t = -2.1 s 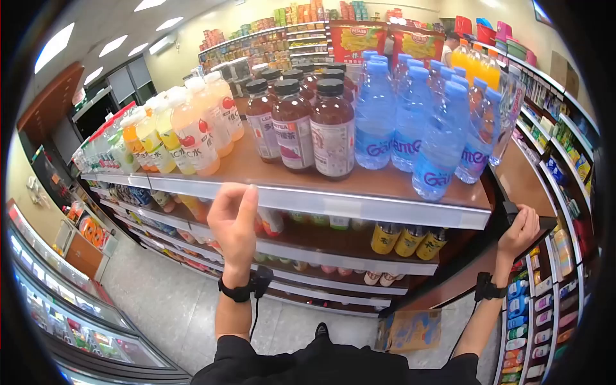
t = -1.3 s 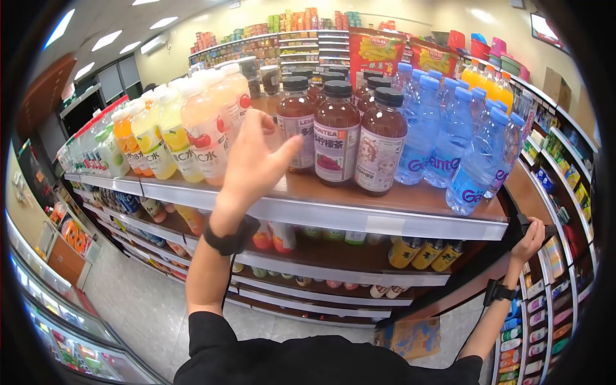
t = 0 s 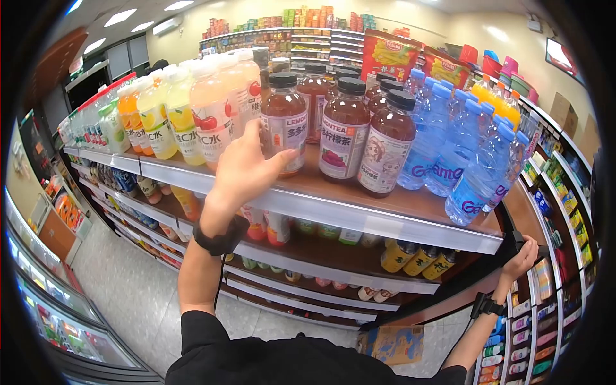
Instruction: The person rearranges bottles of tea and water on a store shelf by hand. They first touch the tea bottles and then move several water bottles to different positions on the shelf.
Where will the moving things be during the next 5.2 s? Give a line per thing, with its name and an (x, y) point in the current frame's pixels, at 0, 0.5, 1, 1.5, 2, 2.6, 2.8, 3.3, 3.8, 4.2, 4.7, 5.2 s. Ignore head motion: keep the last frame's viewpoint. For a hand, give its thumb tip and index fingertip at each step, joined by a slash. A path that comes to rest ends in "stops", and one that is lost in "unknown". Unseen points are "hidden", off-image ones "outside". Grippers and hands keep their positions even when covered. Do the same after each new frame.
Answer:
lemon tea bottle with black cap: (285, 123) (298, 116) (307, 112) stops
left hand: (290, 152)/(265, 127) (303, 145)/(281, 123) (307, 146)/(292, 112) (301, 150)/(286, 115) (309, 145)/(290, 117) (307, 149)/(288, 119) (303, 149)/(288, 118) (308, 148)/(289, 118) (304, 146)/(297, 117) (310, 146)/(293, 120) stops

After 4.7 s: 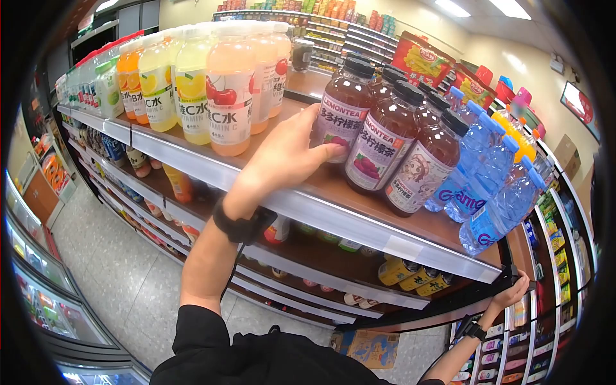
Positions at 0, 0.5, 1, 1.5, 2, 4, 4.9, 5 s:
lemon tea bottle with black cap: (343, 111) (344, 110) (343, 110) (344, 111) (344, 111) (391, 95) stops
lemon tea bottle with black cap: (384, 138) (384, 138) (384, 138) (384, 138) (384, 138) (398, 148) (395, 169) (395, 169)
left hand: (342, 148)/(330, 110) (343, 150)/(327, 109) (339, 148)/(327, 115) (340, 150)/(325, 113) (342, 151)/(325, 110) (421, 106)/(413, 84) (474, 133)/(448, 110) (472, 133)/(448, 112)

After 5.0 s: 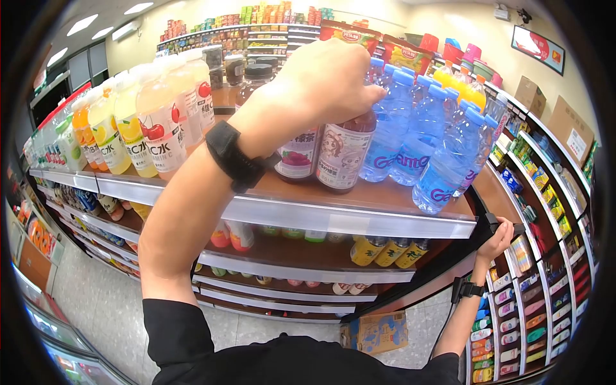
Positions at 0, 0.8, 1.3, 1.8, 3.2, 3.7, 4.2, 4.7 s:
left hand: (378, 93)/(350, 81) (377, 96)/(361, 86) (378, 96)/(371, 83) (378, 95)/(369, 86) (373, 96)/(356, 84) (366, 102)/(352, 87) (368, 102)/(351, 86) (329, 63)/(330, 51)

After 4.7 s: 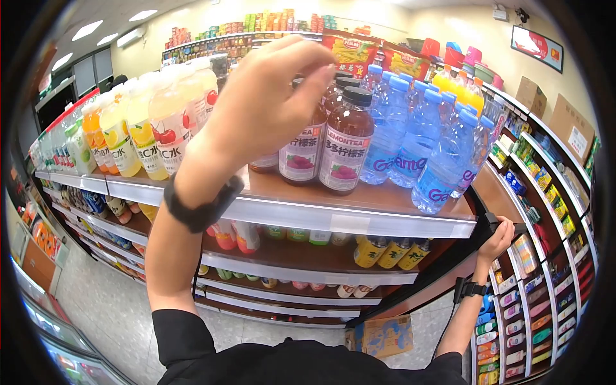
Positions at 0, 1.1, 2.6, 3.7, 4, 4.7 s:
left hand: (327, 74)/(328, 62) (273, 227)/(293, 221) (285, 261)/(289, 259) (280, 262)/(285, 259) (286, 262)/(282, 257) (265, 255)/(267, 244)

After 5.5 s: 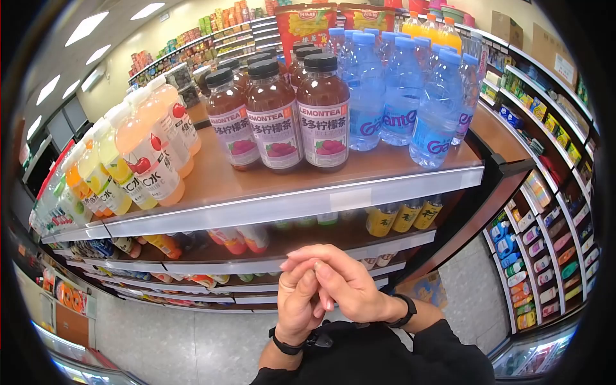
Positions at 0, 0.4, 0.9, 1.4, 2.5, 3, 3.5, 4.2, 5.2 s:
left hand: (303, 274)/(317, 255) (310, 281)/(330, 260) (301, 292)/(317, 256) (299, 288)/(323, 255) (221, 174)/(220, 175) (231, 166)/(231, 176) (231, 167)/(231, 175) (233, 166)/(229, 175) (224, 161)/(222, 165)
right hand: (322, 266)/(289, 252) (327, 268)/(299, 264) (319, 272)/(295, 267) (333, 270)/(304, 248) (511, 153)/(504, 150) (517, 161)/(508, 162) stops

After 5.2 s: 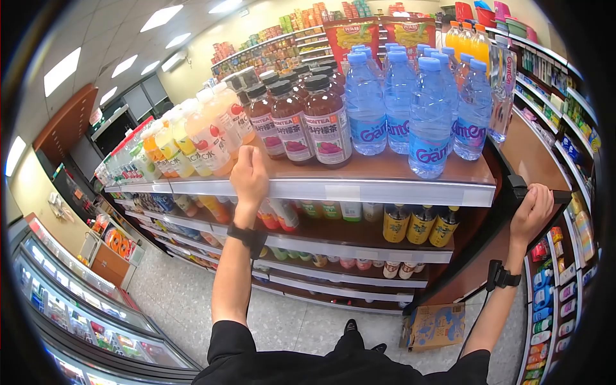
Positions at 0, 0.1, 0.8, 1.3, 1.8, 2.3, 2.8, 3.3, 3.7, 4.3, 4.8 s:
blue Ganten water bottle: (429, 119) (429, 119) (429, 119) (429, 119) (429, 119) (430, 119) (473, 93) (534, 122) (522, 120) (518, 117) (518, 117)
left hand: (257, 150)/(257, 153) (253, 150)/(256, 152) outside (400, 377)/(419, 360) (429, 133)/(398, 102) (447, 140)/(405, 116) (499, 131)/(462, 94) (546, 145)/(521, 116) (532, 139)/(509, 116) (527, 150)/(514, 118) (421, 156)/(408, 163)

